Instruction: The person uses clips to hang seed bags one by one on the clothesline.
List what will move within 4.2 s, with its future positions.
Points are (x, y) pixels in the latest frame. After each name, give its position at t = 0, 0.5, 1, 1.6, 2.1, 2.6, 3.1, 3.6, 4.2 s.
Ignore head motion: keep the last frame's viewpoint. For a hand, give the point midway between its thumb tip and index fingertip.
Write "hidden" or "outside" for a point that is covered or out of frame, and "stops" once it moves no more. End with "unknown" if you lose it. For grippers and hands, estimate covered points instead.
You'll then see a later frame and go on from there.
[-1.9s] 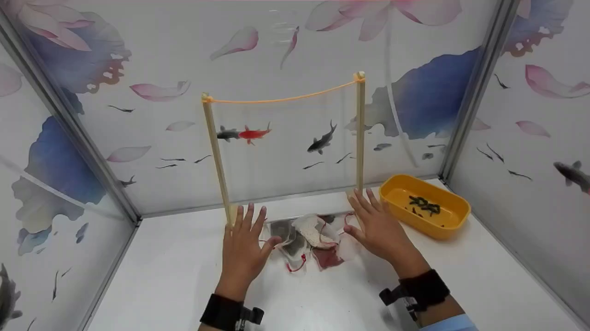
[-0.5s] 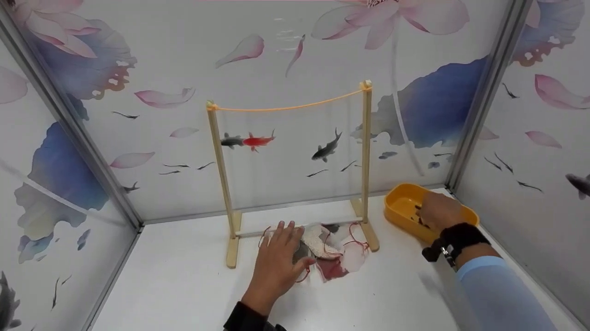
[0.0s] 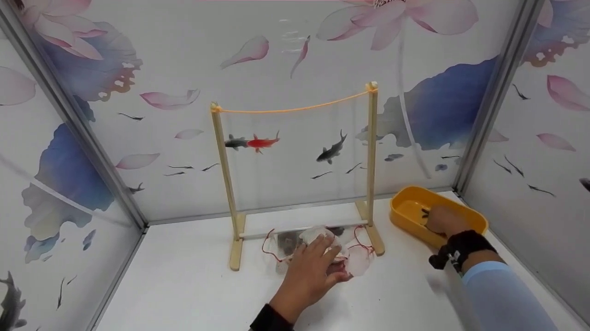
mesh bag of pale seeds: (315, 235) (315, 235) (315, 235) (315, 235) (315, 235) (321, 243) (313, 232) (303, 193) (276, 154)
dark green clip: hidden hidden (349, 208) (314, 238) (302, 233) (293, 231) (283, 228) (273, 202) (259, 115)
left hand: (348, 259) (338, 254) (307, 234) (313, 238) (300, 236) (290, 233) (282, 230) (271, 203) (256, 114)

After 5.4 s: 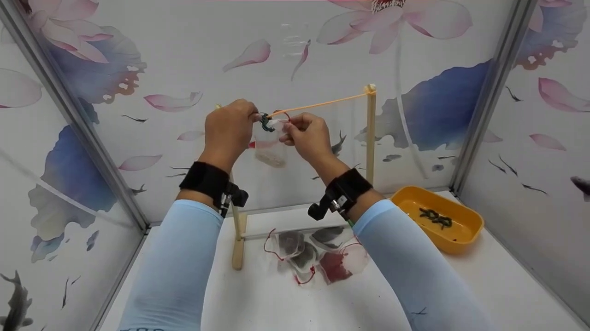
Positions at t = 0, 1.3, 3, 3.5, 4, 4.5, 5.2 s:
mesh bag of pale seeds: (271, 148) (273, 167) stops
dark green clip: (265, 121) (268, 136) stops
dark green clip: hidden hidden hidden hidden (426, 196) (362, 212) (301, 241)
left hand: (264, 118) (263, 168) (243, 260) (244, 261) (244, 261) (248, 257) (298, 246)
right hand: (290, 125) (307, 152) unknown

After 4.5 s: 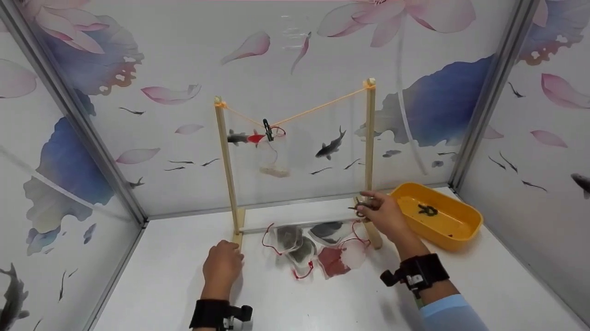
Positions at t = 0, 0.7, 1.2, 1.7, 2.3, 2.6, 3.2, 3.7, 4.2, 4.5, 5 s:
mesh bag of green seeds: (302, 253) (302, 253) (302, 253) (301, 253) (305, 250) (311, 236) (315, 184) (306, 157) (302, 151) (300, 150) (299, 155)
dark green clip: (361, 207) (300, 236) (299, 242) (285, 241) (282, 238) (281, 235) (279, 176) (276, 120) (286, 122) stops
left hand: (246, 251) (296, 241) (300, 247) (280, 243) (277, 241) (276, 238) (275, 181) (272, 119) (284, 118) (285, 120) (290, 127)
right hand: (362, 201) (308, 237) (309, 239) (315, 260) (314, 237) (316, 220) (321, 170) (315, 139) (310, 130) (307, 129) (306, 135)

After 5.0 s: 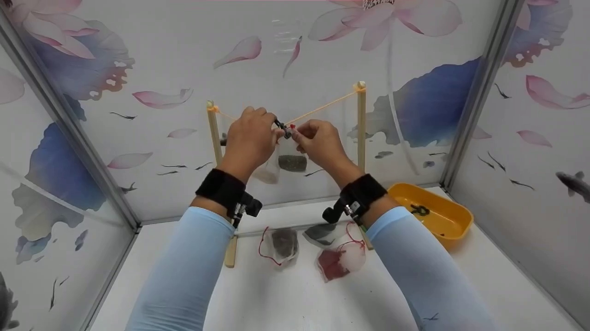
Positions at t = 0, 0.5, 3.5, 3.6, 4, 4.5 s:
dark green clip: hidden hidden hidden (415, 210) (367, 208) (333, 219)
left hand: (283, 130) (272, 157) (235, 261) stops

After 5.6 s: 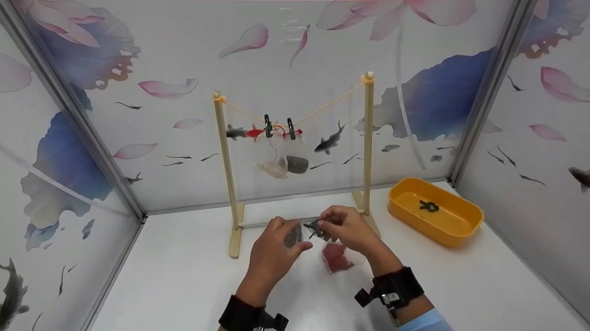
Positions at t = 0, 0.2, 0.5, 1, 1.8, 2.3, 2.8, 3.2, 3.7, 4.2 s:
mesh bag of red seeds: (337, 257) (337, 257) (337, 257) (337, 257) (341, 255) (350, 248) (344, 211) (335, 169) (317, 150) (316, 151)
dark green clip: (314, 229) (313, 230) (312, 231) (306, 233) (301, 234) (298, 231) (288, 190) (292, 128) (297, 119) (303, 123)
left hand: (311, 233) (312, 235) (313, 236) (307, 236) (298, 237) (294, 233) (286, 194) (291, 129) (297, 117) (300, 120)
right hand: (323, 224) (321, 226) (319, 227) (345, 226) (366, 246) (358, 223) (348, 189) (339, 153) (324, 132) (321, 129)

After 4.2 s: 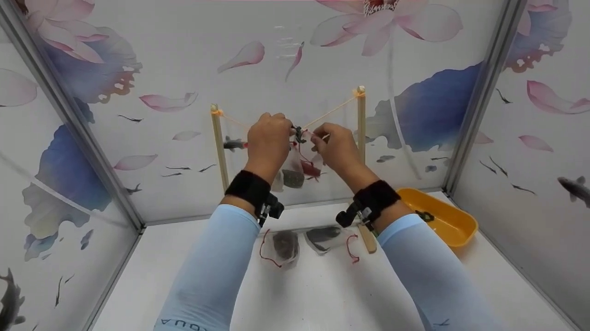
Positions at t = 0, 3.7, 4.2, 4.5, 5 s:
dark green clip: (425, 216) hidden (345, 207) (309, 232) (300, 242)
left hand: (295, 132) (236, 264) (254, 241) (286, 239) (302, 247)

